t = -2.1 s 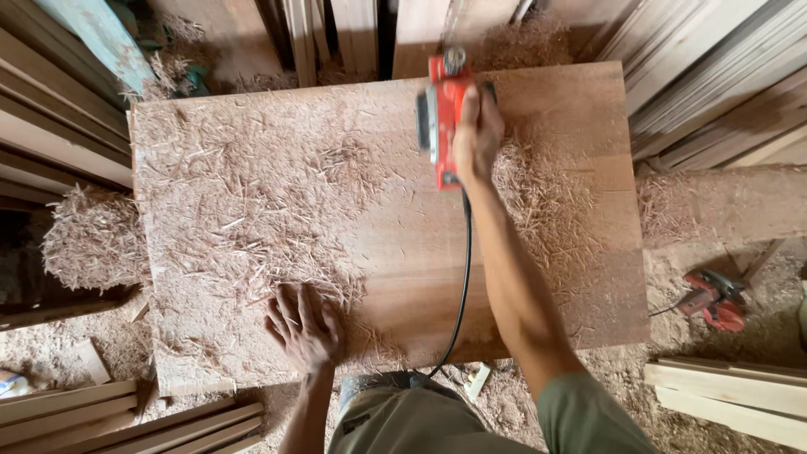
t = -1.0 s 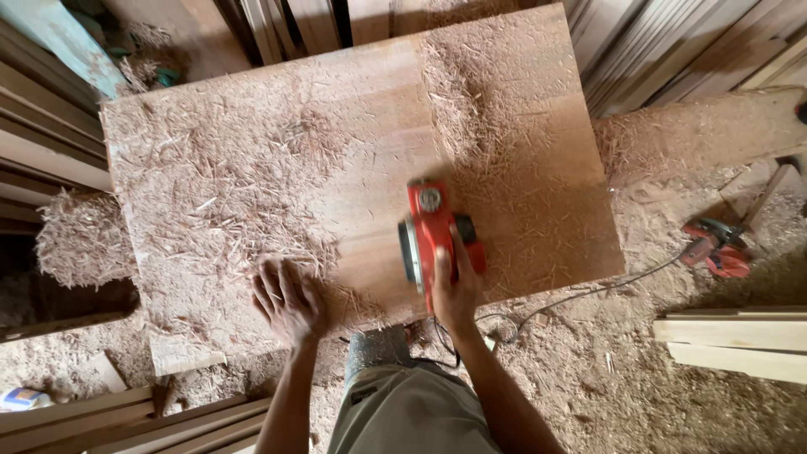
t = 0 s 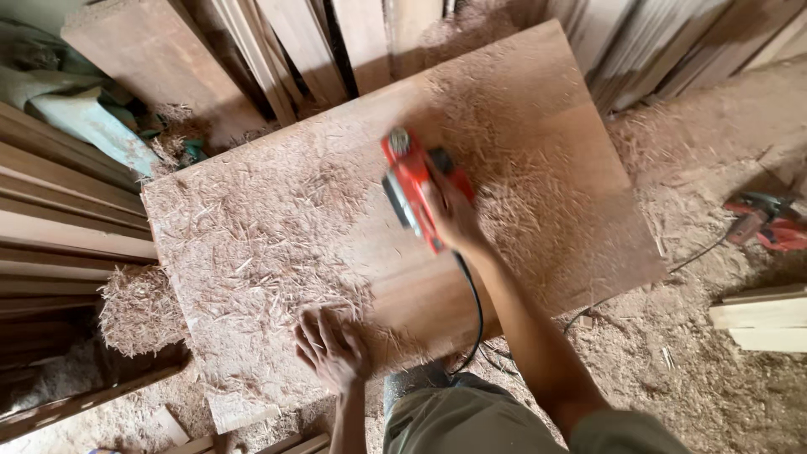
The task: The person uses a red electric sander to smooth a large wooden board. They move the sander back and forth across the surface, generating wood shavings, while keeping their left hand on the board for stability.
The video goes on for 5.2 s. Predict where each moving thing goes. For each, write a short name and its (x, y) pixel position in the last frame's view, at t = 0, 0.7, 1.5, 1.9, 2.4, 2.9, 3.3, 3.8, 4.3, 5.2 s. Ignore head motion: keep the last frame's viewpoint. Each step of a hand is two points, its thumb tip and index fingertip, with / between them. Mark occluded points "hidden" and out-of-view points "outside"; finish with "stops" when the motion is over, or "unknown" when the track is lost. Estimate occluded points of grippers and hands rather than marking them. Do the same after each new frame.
red electric hand planer: (422, 190) (549, 351) (449, 104) (489, 215) (521, 312) (471, 180) (432, 86) (515, 310) (520, 324) (482, 325)
left hand: (343, 327)/(316, 312) (346, 312)/(311, 299) (366, 317)/(327, 312) (362, 315)/(324, 311) (361, 316)/(324, 308) (365, 320)/(330, 311) (367, 318)/(333, 308) (340, 314)/(321, 306) (450, 357)/(444, 336) (466, 375)/(456, 378)
right hand: (429, 186)/(416, 162) (568, 356)/(558, 335) (461, 70)/(447, 85) (506, 214)/(491, 190) (545, 322)/(529, 294) (483, 154)/(472, 158) (442, 52)/(431, 47) (544, 329)/(526, 294) (489, 381)/(479, 338) (485, 376)/(486, 370)

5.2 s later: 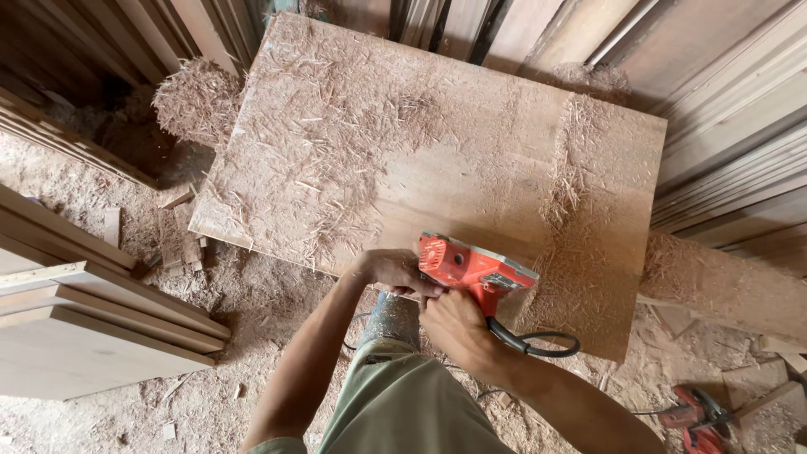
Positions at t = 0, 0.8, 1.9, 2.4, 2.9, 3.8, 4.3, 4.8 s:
red electric hand planer: (473, 275) (465, 276) (532, 241) (572, 98) (520, 297) (564, 147) (555, 159) (507, 342)
left hand: (439, 294)/(422, 303) (420, 285)/(425, 277) (391, 225)/(367, 200) stops
right hand: (442, 320)/(446, 318) (428, 320)/(434, 318) (553, 234)/(547, 225) (596, 81)/(596, 75) (526, 319)/(532, 304) (583, 131)/(576, 126) (565, 156)/(573, 142) (514, 362)/(516, 346)

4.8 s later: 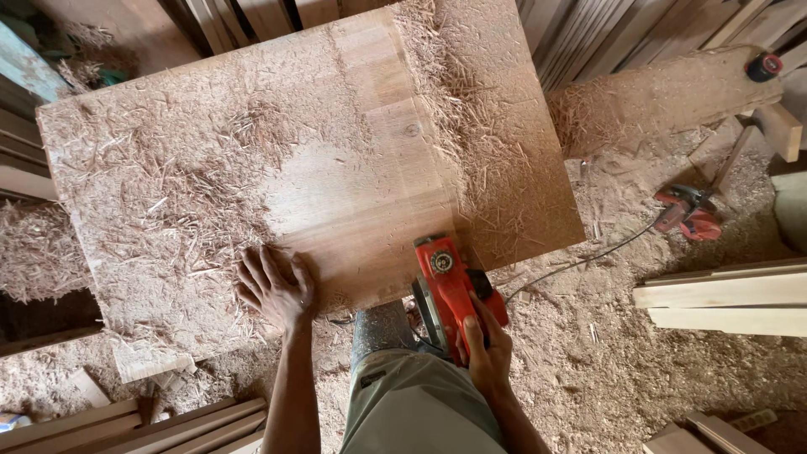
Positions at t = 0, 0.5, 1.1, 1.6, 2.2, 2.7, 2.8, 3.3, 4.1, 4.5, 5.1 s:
red electric hand planer: (455, 299) (410, 152) (353, 6) (421, 212) (443, 271) (403, 276) (403, 277) (390, 272) (424, 253) (341, 38) (426, 212)
left hand: (295, 260)/(258, 248) (296, 262)/(260, 250) (293, 259)/(257, 246) (289, 254)/(256, 239) (377, 271)/(381, 258) (376, 308)/(379, 302) (371, 308)/(371, 304) (358, 302)/(356, 302) (271, 258)/(232, 248) (276, 259)/(238, 250) (279, 260)/(237, 248)
right hand: (469, 317)/(468, 294) (418, 136)/(407, 129) outside (431, 225)/(432, 195) (394, 317)/(400, 295) (393, 338)/(403, 330) (393, 334)/(402, 329) (386, 310)/(384, 299) (432, 262)/(435, 237) (342, 16)/(338, 12) (438, 225)/(438, 197)

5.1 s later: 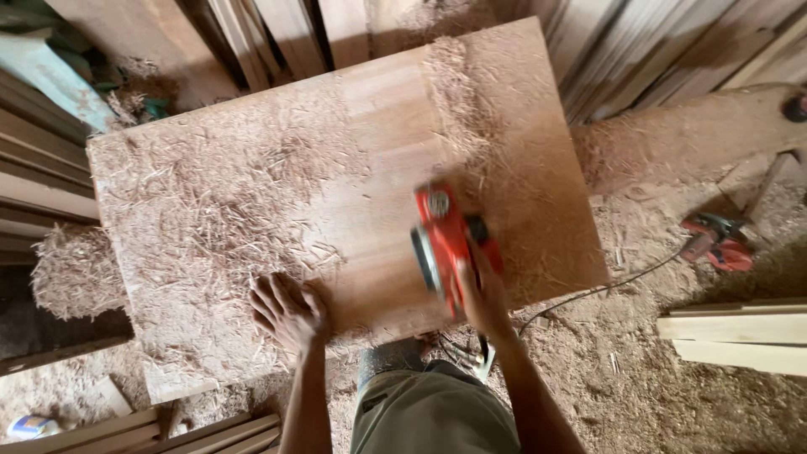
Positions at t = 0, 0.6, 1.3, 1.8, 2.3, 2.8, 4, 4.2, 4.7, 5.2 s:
red electric hand planer: (450, 248) (493, 284) (424, 62) (505, 306) (481, 212) (430, 75) (489, 256) (473, 198) (433, 54) (497, 271)
left hand: (306, 288)/(267, 276) (343, 263)/(309, 247) (357, 272)/(320, 256) (354, 279)/(318, 259) (355, 273)/(321, 256) (353, 271)/(319, 255) (359, 282)/(326, 262) stops
right hand: (462, 262)/(462, 234) (511, 289)/(505, 270) (433, 37)/(432, 14) (529, 324)/(518, 297) (497, 201)/(482, 185) (441, 37)/(429, 38) (503, 261)/(496, 237) (483, 192)/(478, 174) (444, 28)/(442, 6) (518, 293)/(504, 266)

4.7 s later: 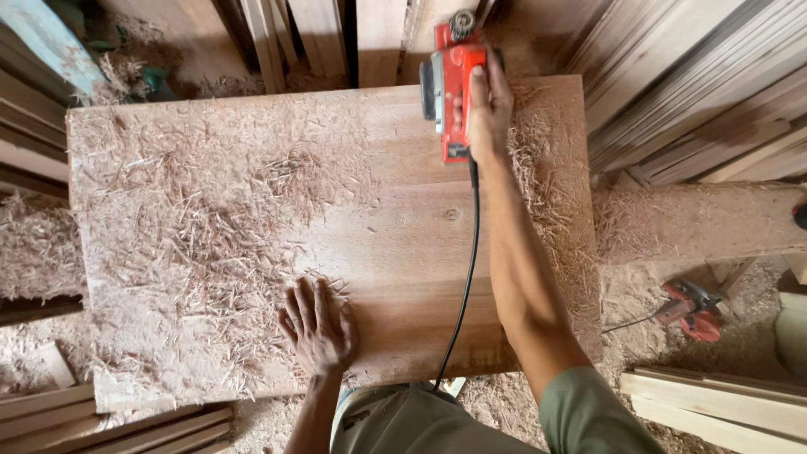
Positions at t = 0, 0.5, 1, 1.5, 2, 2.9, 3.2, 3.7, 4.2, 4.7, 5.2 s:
red electric hand planer: (460, 92) (480, 326) (481, 336) (465, 122) (468, 216) (426, 86) (437, 142) (460, 394) (522, 382) (439, 389) (417, 144)
left hand: (344, 306)/(316, 279) (341, 304)/(313, 276) (341, 304)/(311, 276) (343, 306)/(317, 280) (339, 306)/(313, 280) (340, 304)/(313, 277) (339, 301)/(314, 272) (335, 296)/(305, 266) (386, 308)/(388, 302) (261, 323)/(225, 308) (266, 324)/(229, 307)
right hand: (478, 71)/(479, 46) (498, 355)/(488, 320) (502, 352)/(493, 320) (494, 95)/(466, 99) (491, 232)/(468, 216) (442, 61)/(439, 44) (451, 132)/(432, 121) (471, 412)/(467, 382) (477, 417)/(481, 369) (442, 414)/(452, 372) (423, 129)/(425, 109)

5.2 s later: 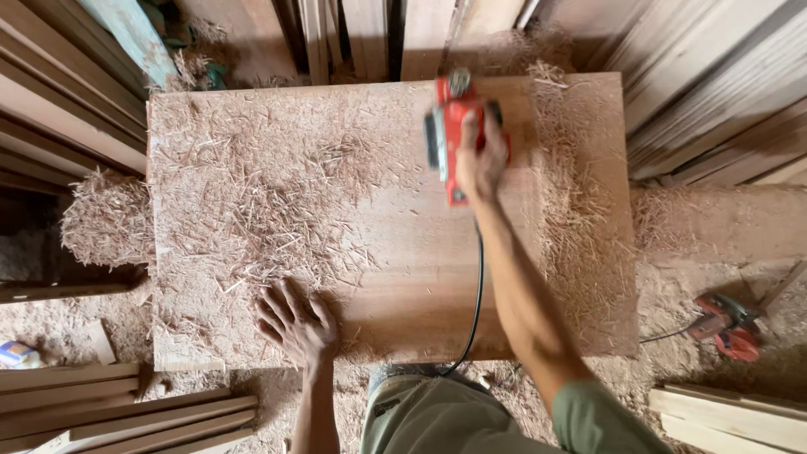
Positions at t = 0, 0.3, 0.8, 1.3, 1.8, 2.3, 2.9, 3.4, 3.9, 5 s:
red electric hand planer: (462, 136) (448, 122) (448, 365) (544, 369) (509, 343) (503, 337) (502, 341) (566, 411) (566, 359) (542, 113)
left hand: (312, 297)/(278, 281) (313, 296)/(280, 280) (307, 298)/(271, 280) (422, 341)/(427, 330) (475, 362)/(470, 355) (472, 363)/(462, 362) (410, 333)/(409, 306) (390, 278)/(366, 251) (388, 268)/(352, 246) (385, 280)/(351, 261)
right hand: (469, 121)/(470, 105) (463, 105)/(451, 93) (454, 382)/(454, 349) (485, 392)/(483, 361) (456, 396)/(467, 369) (470, 391)/(476, 389) (462, 385)/(455, 353) (595, 420)/(588, 397) (588, 374)/(578, 346) (558, 99)/(558, 77)

